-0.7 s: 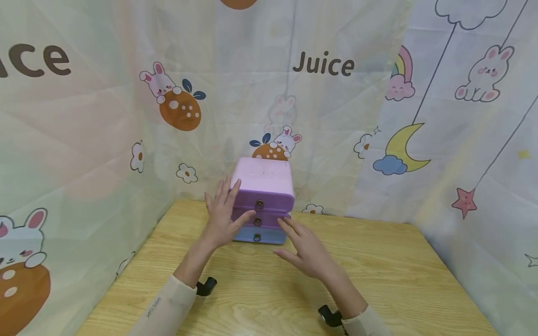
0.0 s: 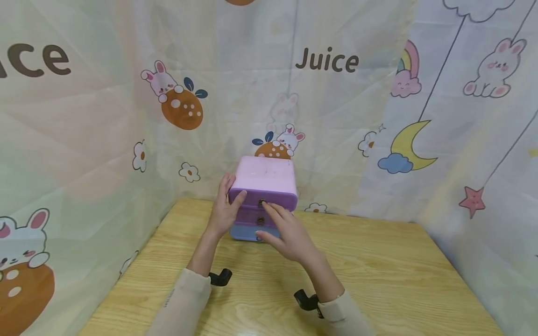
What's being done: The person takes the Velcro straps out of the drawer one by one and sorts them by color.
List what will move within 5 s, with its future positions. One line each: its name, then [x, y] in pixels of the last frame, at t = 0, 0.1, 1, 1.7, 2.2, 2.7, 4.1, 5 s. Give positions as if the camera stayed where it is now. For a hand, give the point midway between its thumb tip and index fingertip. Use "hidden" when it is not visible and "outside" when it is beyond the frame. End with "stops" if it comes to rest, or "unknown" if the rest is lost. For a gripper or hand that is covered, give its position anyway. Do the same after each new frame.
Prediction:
purple top drawer: [263, 198] [263, 198] [263, 199] [262, 205] [261, 209] [260, 213] stops
right hand: [261, 219] [259, 217] [257, 219] [262, 219] [263, 230] [260, 240] [279, 215] [274, 219]

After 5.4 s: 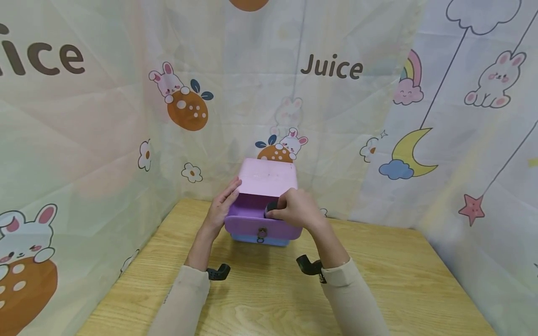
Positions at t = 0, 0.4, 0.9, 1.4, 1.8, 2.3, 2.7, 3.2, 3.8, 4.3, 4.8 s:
black Velcro strap roll: [273, 208] [277, 202] [293, 198] [308, 205] [313, 206] [313, 217] [310, 228] [308, 234] stops
right hand: [276, 218] [279, 211] [293, 207] [306, 212] [312, 213] [312, 224] [310, 235] [308, 241] [309, 240] [309, 232] [307, 206]

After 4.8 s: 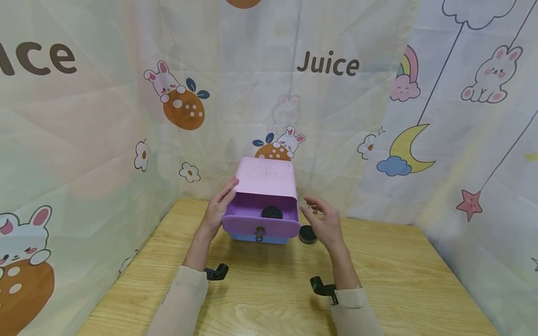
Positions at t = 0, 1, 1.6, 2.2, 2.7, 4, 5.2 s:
black Velcro strap roll: [272, 214] [272, 214] [272, 214] [269, 212] [271, 212] [285, 198] [305, 207]
right hand: [305, 204] [286, 206] [276, 208] [271, 221] [274, 220] [287, 207] [307, 215]

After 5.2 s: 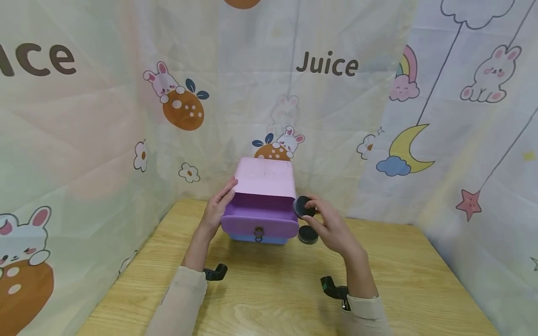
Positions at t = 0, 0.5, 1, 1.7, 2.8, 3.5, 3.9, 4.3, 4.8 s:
black Velcro strap roll: [304, 207] [312, 212] [311, 228] [310, 249] stops
right hand: [306, 215] [312, 219] [311, 236] [313, 257] [310, 247] [306, 210] [299, 209] [287, 214] [275, 225]

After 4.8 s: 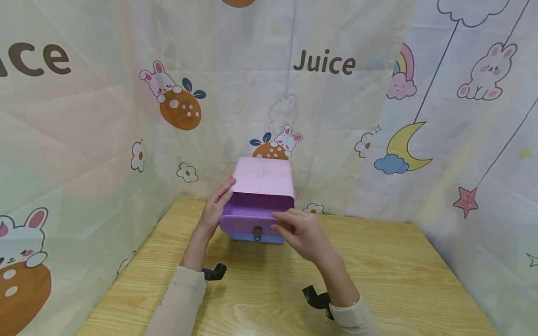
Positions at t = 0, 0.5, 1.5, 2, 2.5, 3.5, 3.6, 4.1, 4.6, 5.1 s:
purple top drawer: [257, 216] [257, 216] [257, 215] [257, 214] [258, 211] [260, 205] [260, 204] stops
right hand: [273, 225] [262, 238] [260, 241] [256, 234] [257, 230] [259, 216] [259, 215] stops

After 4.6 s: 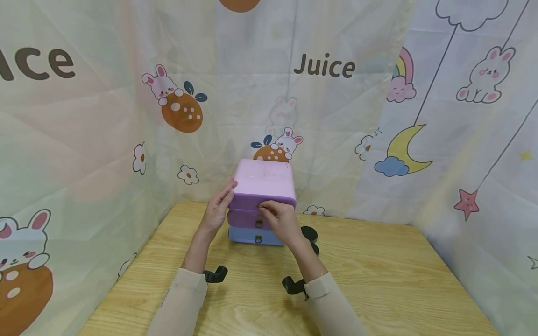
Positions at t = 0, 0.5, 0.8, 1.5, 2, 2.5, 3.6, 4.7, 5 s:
purple middle drawer: [257, 219] [257, 219] [257, 219] [257, 219] [257, 219] [258, 218] [258, 221] [254, 231] [253, 233]
right hand: [260, 210] [260, 214] [260, 221] [257, 234] [256, 235] [260, 232] [259, 236] [259, 253] [260, 257]

